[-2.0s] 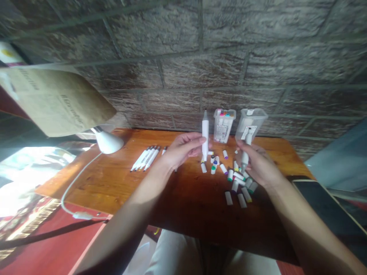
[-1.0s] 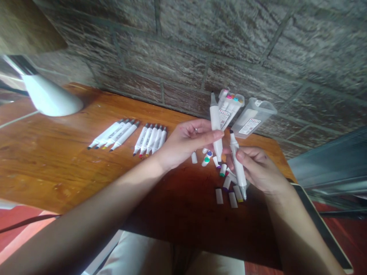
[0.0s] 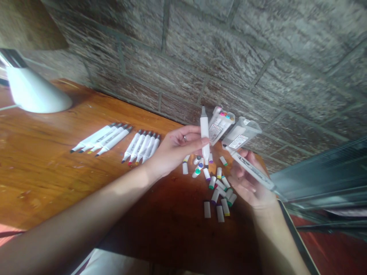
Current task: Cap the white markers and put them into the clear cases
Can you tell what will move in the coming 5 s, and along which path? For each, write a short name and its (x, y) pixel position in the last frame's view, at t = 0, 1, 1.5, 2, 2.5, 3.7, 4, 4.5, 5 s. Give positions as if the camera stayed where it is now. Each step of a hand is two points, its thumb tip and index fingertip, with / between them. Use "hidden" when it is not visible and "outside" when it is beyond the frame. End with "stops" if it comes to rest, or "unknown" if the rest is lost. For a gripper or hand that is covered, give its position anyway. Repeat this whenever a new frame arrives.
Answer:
white dual-tip marker: (251, 169) (239, 155) (236, 154) (232, 156) (232, 154) (229, 158) stops
white dual-tip marker: (205, 137) (209, 144) (213, 145) (215, 148) (217, 149) (219, 155) (219, 154) (214, 156) (214, 160)
left hand: (210, 143)/(209, 134) (214, 152)/(216, 133) (215, 155)/(217, 137) (217, 156)/(218, 138) (218, 159)/(221, 140) (222, 164)/(226, 146) (222, 164)/(226, 146) (223, 162)/(224, 151) (224, 172)/(220, 162)
right hand: (250, 154)/(239, 157) (240, 154)/(231, 163) (236, 155)/(226, 150) (234, 154)/(228, 150) (234, 153)/(229, 148) (229, 156)/(228, 151) (229, 156)/(227, 151) (230, 155)/(227, 150) (227, 157)/(226, 153)

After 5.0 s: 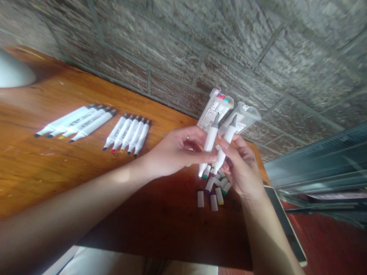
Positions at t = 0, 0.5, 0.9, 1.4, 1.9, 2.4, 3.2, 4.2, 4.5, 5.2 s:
white dual-tip marker: (225, 145) (224, 149) (225, 150) (228, 151) (228, 156) (228, 157) (226, 158) (229, 151) (226, 151) (225, 153)
white dual-tip marker: (209, 147) (212, 150) (212, 150) (214, 153) (216, 157) (215, 158) (216, 156) (107, 131) stops
left hand: (219, 160)/(214, 149) (222, 163)/(219, 154) (221, 165)/(222, 154) (218, 169)/(226, 157) (220, 173)/(237, 156) (219, 173)/(225, 160) (220, 167)/(233, 157) (95, 130)/(93, 132) (103, 133)/(101, 135) (93, 134)/(87, 139)
right hand: (222, 144)/(222, 140) (219, 156)/(217, 151) (217, 158)/(217, 147) (220, 159)/(221, 146) (223, 163)/(223, 146) (224, 163)/(222, 144) (223, 159)/(216, 143) (232, 146)/(225, 138) (229, 147)/(223, 139) (226, 147)/(221, 138)

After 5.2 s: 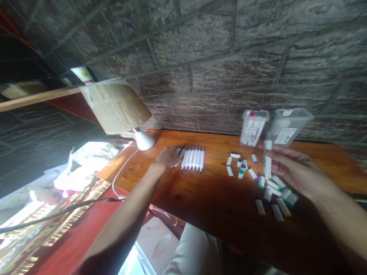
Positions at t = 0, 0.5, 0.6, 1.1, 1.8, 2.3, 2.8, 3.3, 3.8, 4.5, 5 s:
white dual-tip marker: (268, 159) (270, 167) (269, 164) (268, 159) (267, 163) (265, 163) (265, 163) (267, 161) (261, 163) stops
white dual-tip marker: (179, 157) (223, 147) (237, 150) (248, 154) (256, 159) (257, 161) (256, 162) (235, 153) (169, 155) (178, 159) (179, 160)
left hand: (179, 160)/(178, 164) (219, 151)/(223, 152) (232, 153)/(236, 155) (243, 160)/(246, 156) (255, 170)/(256, 170) (255, 172)/(258, 171) (255, 173)/(259, 172) (233, 163)/(237, 162) (170, 158)/(168, 161) (168, 151)/(165, 152) (177, 156)/(175, 151)
right hand: (266, 154)/(261, 148) (259, 159)/(256, 156) (260, 157)/(256, 152) (261, 152)/(254, 146) (254, 165)/(251, 161) (254, 166)/(248, 154) (254, 165)/(248, 154) (256, 160)/(257, 149) (252, 164)/(253, 152) (252, 162)/(254, 151) (251, 163)/(256, 153)

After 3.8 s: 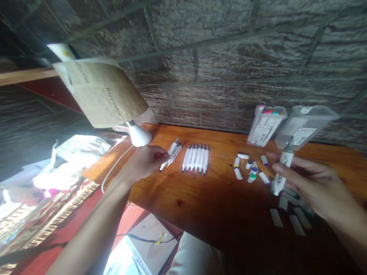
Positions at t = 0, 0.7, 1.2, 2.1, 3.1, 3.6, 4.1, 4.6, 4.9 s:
white dual-tip marker: (283, 169) (286, 170) (284, 169) (288, 167) (329, 146) (322, 148) (312, 150) (309, 152) (309, 153)
white dual-tip marker: (170, 154) (179, 158) (180, 159) (182, 158) (180, 156) stops
left hand: (171, 157)/(168, 161) (167, 149)/(164, 149) (178, 155)/(175, 149) (182, 150)/(177, 145) (258, 156)/(256, 153) (253, 159)/(252, 153) (251, 158)/(248, 158) (246, 158)/(246, 158) (244, 155)/(244, 152)
right hand: (272, 169)/(270, 154) (274, 168)/(272, 154) (272, 169)/(274, 156) (275, 165)/(277, 153) (333, 136)/(322, 146) (323, 139)/(310, 146) (310, 141)/(300, 146) (307, 142)/(302, 150) (306, 142)/(299, 148)

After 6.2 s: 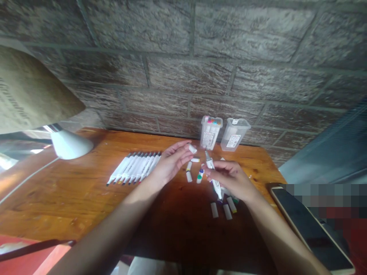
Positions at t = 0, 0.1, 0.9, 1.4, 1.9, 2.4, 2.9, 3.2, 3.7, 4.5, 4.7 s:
white dual-tip marker: (214, 177) (212, 179) (214, 182) (210, 183) (207, 180) (204, 183) (201, 184) (208, 176) (188, 157) (187, 148) (185, 146)
white marker cap with dark end: (192, 149) (193, 150) (201, 161) (201, 161) (200, 158) (197, 162) (197, 163) (202, 154) (185, 140) (175, 135) (172, 135)
white marker cap with dark end: (214, 210) (214, 210) (214, 210) (214, 210) (214, 210) (214, 210) (214, 210) (214, 210) (215, 209) (210, 172) (211, 168)
left hand: (190, 148)/(191, 144) (190, 149)/(191, 145) (198, 158)/(201, 151) (199, 158)/(202, 152) (199, 159)/(203, 150) (197, 158)/(199, 150) (199, 158)/(200, 154) (203, 161)/(206, 149) (187, 144)/(190, 142) (180, 140)/(180, 137) (178, 139)/(178, 135)
right hand: (206, 174)/(202, 172) (203, 176)/(200, 175) (204, 179)/(201, 182) (202, 179)/(196, 177) (203, 175)/(196, 176) (199, 176)/(193, 182) (197, 171)/(190, 177) (202, 165)/(195, 172) (223, 211)/(208, 208) (211, 181)/(208, 174) (212, 175)/(209, 167)

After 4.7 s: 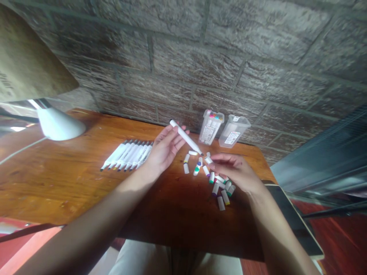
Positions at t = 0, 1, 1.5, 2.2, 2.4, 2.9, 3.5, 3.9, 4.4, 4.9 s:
white dual-tip marker: (186, 137) (194, 144) (205, 159) (205, 162) (202, 158) (241, 118) (227, 103) (214, 119) (206, 138) (206, 139)
white marker cap with dark end: (174, 125) (177, 135) (189, 159) (191, 163) (188, 158) (219, 114) (218, 111) (190, 122) (186, 131) (185, 130)
white marker cap with dark end: (209, 161) (213, 153) (220, 159) (220, 160) (217, 158) (268, 120) (238, 90) (240, 111) (227, 145) (227, 146)
left hand: (180, 129)/(179, 125) (187, 133)/(185, 136) (204, 160)/(194, 167) (205, 165)/(196, 170) (203, 161)/(196, 164) (196, 148)/(195, 139) (196, 148)/(196, 141) (182, 129)/(187, 127) (180, 129)/(183, 126) (180, 129)/(182, 126)
right hand: (211, 168)/(207, 160) (213, 156)/(211, 149) (223, 148)/(225, 165) (222, 149)/(227, 169) (219, 148)/(220, 163) (258, 118)/(258, 118) (233, 88)/(235, 93) (231, 116)/(231, 112) (224, 150)/(224, 145) (223, 151)/(224, 145)

